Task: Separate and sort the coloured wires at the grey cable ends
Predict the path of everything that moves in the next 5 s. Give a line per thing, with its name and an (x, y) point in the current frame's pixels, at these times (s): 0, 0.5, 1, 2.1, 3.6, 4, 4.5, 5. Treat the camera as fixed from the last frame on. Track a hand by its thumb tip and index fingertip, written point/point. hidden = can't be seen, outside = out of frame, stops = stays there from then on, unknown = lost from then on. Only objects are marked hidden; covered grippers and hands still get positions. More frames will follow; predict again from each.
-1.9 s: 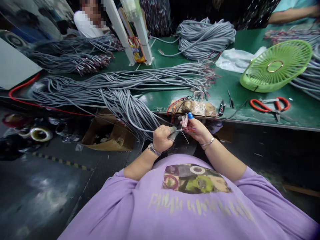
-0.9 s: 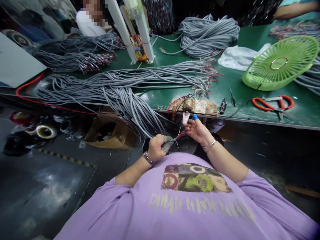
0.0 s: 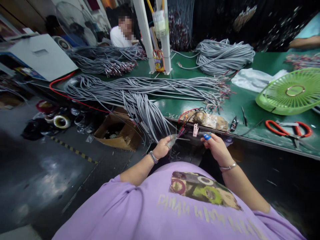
grey cable with coloured wires: hidden hidden (183, 105) (181, 149) (181, 145) (181, 147) (178, 147) (176, 146)
left hand: (176, 143)/(179, 139) (175, 114)/(177, 111) (183, 107)/(178, 107) (183, 153)/(181, 151) (182, 147)/(181, 147) (182, 151)/(179, 150) (177, 150)/(180, 151) (176, 151)/(176, 148)
right hand: (203, 136)/(203, 138) (223, 118)/(221, 119) (220, 120)/(218, 121) (204, 152)/(196, 141) (191, 150)/(190, 143) (186, 148)/(186, 145) (201, 137)/(204, 134) (184, 147)/(184, 142)

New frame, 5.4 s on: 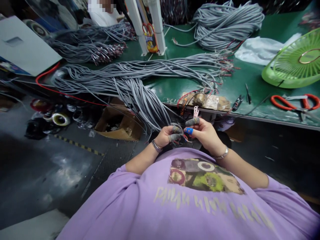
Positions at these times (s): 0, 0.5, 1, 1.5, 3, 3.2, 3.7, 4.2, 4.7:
grey cable with coloured wires: (180, 132) (180, 132) (180, 130) (180, 130) (179, 128) (178, 128) (177, 127) (176, 130) (171, 126)
left hand: (182, 137)/(181, 135) (182, 136)/(183, 135) (181, 134)/(180, 133) (180, 132)/(180, 130) (177, 129)/(177, 129) (178, 130)/(177, 129) (176, 127)/(176, 127) (178, 129)/(177, 129) (170, 124)/(171, 126)
right hand: (185, 131)/(188, 125) (184, 133)/(187, 127) (188, 129)/(188, 124) (196, 130)/(196, 124) (186, 128)/(189, 121) (181, 128)/(186, 120) (184, 134)/(186, 128) (185, 144)/(182, 143) (188, 149)/(185, 147)

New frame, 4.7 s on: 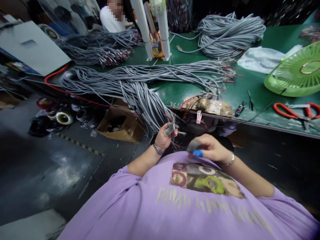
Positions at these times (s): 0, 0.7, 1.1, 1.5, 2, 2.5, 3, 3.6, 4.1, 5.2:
grey cable with coloured wires: (174, 129) (173, 137) (177, 134) (184, 135) (190, 126) (191, 126) (191, 128) (189, 138) (189, 127) (189, 135)
left hand: (173, 127)/(174, 129) (172, 139)/(176, 141) (176, 137)/(179, 137) (183, 137)/(184, 137) (192, 127)/(191, 126) (195, 127)/(192, 128) (196, 129)/(192, 130) (191, 141)/(189, 141) (192, 129)/(191, 128) (190, 138)/(189, 138)
right hand: (191, 153)/(188, 150) (194, 119)/(196, 115) (184, 139)/(179, 131) (213, 119)/(211, 125) (202, 113)/(200, 121) (203, 106)/(199, 118) (204, 108)/(197, 119) (203, 126)/(200, 127) (200, 111)/(197, 121) (205, 116)/(197, 123)

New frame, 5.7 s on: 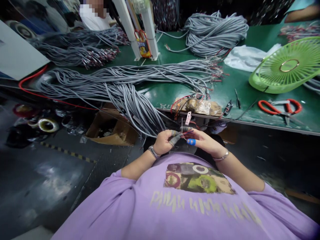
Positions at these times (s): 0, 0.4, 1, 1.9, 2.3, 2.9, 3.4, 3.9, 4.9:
grey cable with coloured wires: (179, 135) (178, 141) (177, 129) (176, 128) (179, 122) (182, 126) (182, 129) (173, 135) (178, 142)
left hand: (179, 138)/(180, 136) (180, 143)/(179, 144) (176, 132)/(176, 129) (174, 132)/(174, 128) (177, 123)/(177, 120) (179, 128)/(182, 124) (179, 131)/(182, 128) (172, 138)/(173, 133) (179, 143)/(178, 143)
right hand: (187, 142)/(181, 133) (185, 142)/(184, 144) (201, 123)/(199, 130) (195, 122)/(194, 127) (189, 115)/(189, 123) (192, 108)/(188, 118) (196, 110)/(187, 120) (195, 115)/(190, 123) (198, 126)/(202, 123)

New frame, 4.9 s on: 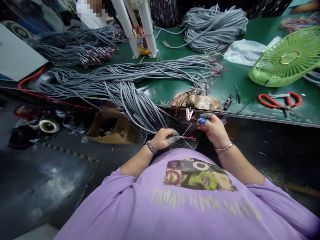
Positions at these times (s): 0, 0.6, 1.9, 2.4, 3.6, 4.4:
grey cable with coloured wires: (178, 137) (181, 122) (186, 144) (179, 128) (183, 128) (170, 130)
left hand: (179, 139)/(179, 139) (183, 123)/(184, 121) (187, 144)/(186, 144) (179, 130)/(180, 128) (185, 129)/(185, 129) (172, 129)/(175, 125)
right hand: (198, 121)/(202, 118) (192, 108)/(191, 115) (198, 108)/(190, 117) (194, 107)/(186, 117) (193, 103)/(188, 112) (201, 113)/(204, 120)

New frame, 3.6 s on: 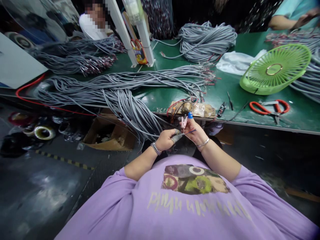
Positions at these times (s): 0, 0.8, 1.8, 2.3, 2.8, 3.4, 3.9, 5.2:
grey cable with coloured wires: (179, 135) (166, 136) hidden hidden hidden hidden hidden hidden
grey cable with coloured wires: hidden hidden hidden (189, 89) (197, 132) (176, 138) stops
left hand: (181, 136)/(181, 136) (169, 136)/(171, 132) (157, 86)/(154, 87) (188, 92)/(183, 91) (192, 135)/(191, 128) (176, 142)/(175, 143) (179, 137)/(178, 137) (180, 139)/(177, 138)
right hand: (188, 110)/(184, 119) (196, 121)/(199, 127) (215, 102)/(214, 107) (216, 102)/(214, 108) (216, 102)/(214, 107) (199, 133)/(197, 127) (197, 127)/(197, 124) (179, 139)/(181, 138)

